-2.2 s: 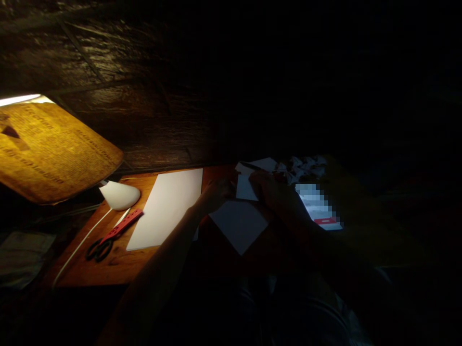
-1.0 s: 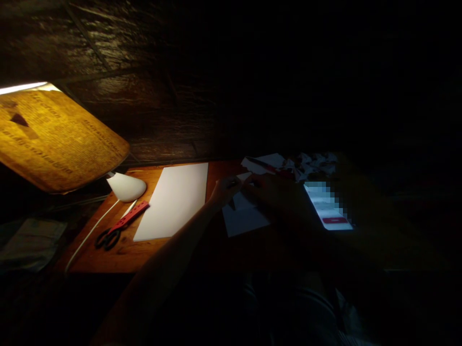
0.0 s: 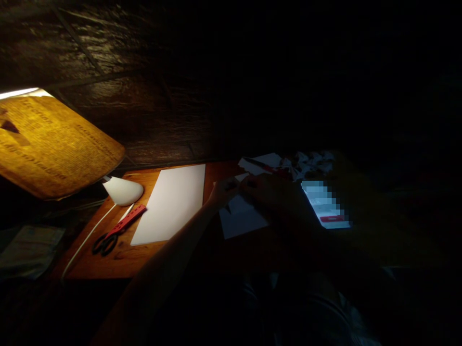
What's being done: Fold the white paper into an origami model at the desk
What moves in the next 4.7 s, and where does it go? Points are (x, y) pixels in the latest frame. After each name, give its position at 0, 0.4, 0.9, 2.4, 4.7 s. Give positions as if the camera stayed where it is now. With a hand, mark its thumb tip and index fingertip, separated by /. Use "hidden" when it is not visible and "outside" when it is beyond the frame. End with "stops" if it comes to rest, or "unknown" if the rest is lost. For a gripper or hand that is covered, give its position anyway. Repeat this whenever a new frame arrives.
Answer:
folded white origami paper: (240, 198) (239, 198) (241, 192) (240, 189) (240, 182)
left hand: (239, 189)/(237, 191) (238, 187)/(235, 189) (232, 183)/(229, 185) (227, 180)/(225, 183) (243, 184)/(237, 180)
right hand: (242, 187)/(246, 191) (242, 184)/(246, 189) (249, 182)/(249, 188) (249, 178)/(252, 184) (244, 184)/(245, 185)

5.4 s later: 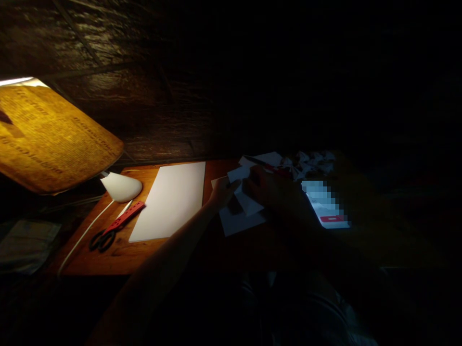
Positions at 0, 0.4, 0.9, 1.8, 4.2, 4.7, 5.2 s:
folded white origami paper: (245, 189) (242, 187) (238, 190) (238, 188) (238, 183) (238, 180) (242, 182)
left hand: (242, 181)/(239, 186) (238, 176)/(235, 183) (228, 167)/(231, 179) (237, 174)/(232, 182) (233, 188)/(237, 176) (232, 191)/(245, 181) (233, 191)/(245, 182)
right hand: (245, 181)/(247, 178) (245, 177)/(247, 173) (243, 181)/(236, 180) (244, 180)/(243, 175) unknown

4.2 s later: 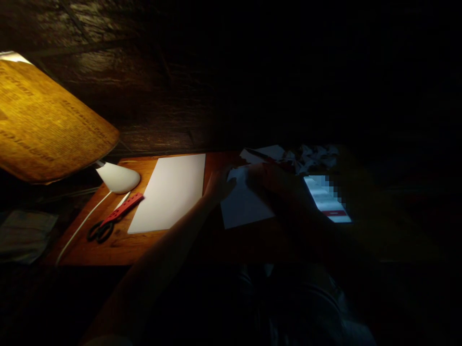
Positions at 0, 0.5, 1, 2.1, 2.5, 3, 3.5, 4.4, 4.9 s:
left hand: (233, 181)/(238, 168) (232, 184)/(245, 174) (233, 184)/(245, 175) (233, 184)/(244, 172) (233, 183)/(243, 170) (233, 184)/(245, 171) (233, 184)/(244, 171) (233, 182)/(247, 172) (240, 183)/(246, 176)

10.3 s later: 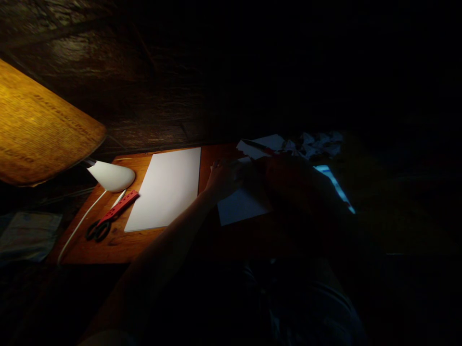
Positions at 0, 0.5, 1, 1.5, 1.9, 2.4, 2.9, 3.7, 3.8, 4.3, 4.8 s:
folded white origami paper: (243, 163) (239, 167) (235, 185) (235, 192) (234, 191) (234, 186) (231, 183) (230, 180) (231, 180) (233, 184) (234, 190)
left hand: (240, 179)/(242, 170) (238, 176)/(238, 165) (238, 170)/(235, 173) (239, 178)/(236, 179) (239, 177)/(236, 178) (239, 171)/(233, 175) (234, 170)/(228, 172) (229, 166)/(224, 169) (230, 166)/(224, 169) (235, 170)/(229, 173) (239, 174)/(236, 175)
right hand: (265, 174)/(266, 178) (254, 173)/(251, 169) (250, 171)/(247, 170) (245, 175)/(242, 173) (244, 175)/(241, 176) (245, 170)/(246, 173) (248, 167)/(248, 168) (251, 160)/(251, 165) (251, 160)/(251, 164) (249, 159)/(249, 162) (244, 172)/(244, 173)

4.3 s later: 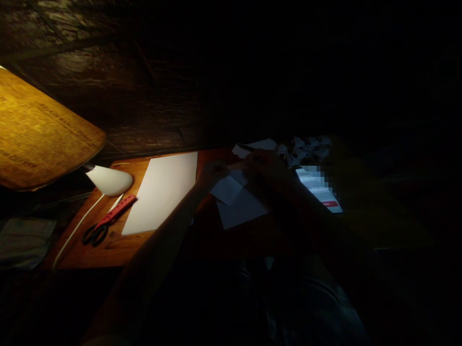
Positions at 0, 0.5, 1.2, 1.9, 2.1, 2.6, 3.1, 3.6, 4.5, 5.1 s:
folded white origami paper: (228, 186) (230, 192) (228, 191) (227, 185) (226, 183) (226, 180) (227, 178) (227, 178) (224, 173) (231, 172)
left hand: (230, 173)/(224, 176) (234, 177)/(231, 177) (232, 175)/(230, 176) (227, 171)/(225, 173) (226, 169)/(223, 172) (223, 168)/(221, 169) (220, 166)/(218, 168) (222, 165)/(219, 167) (223, 172)/(222, 168) (227, 181)/(234, 174)
right hand: (243, 163)/(243, 165) (239, 175)/(239, 176) (239, 173)/(239, 175) (244, 166)/(243, 168) (245, 164)/(245, 166) (246, 162)/(246, 166) (245, 157)/(250, 162) (248, 158)/(251, 162) (239, 179)/(234, 171) (242, 181)/(233, 175)

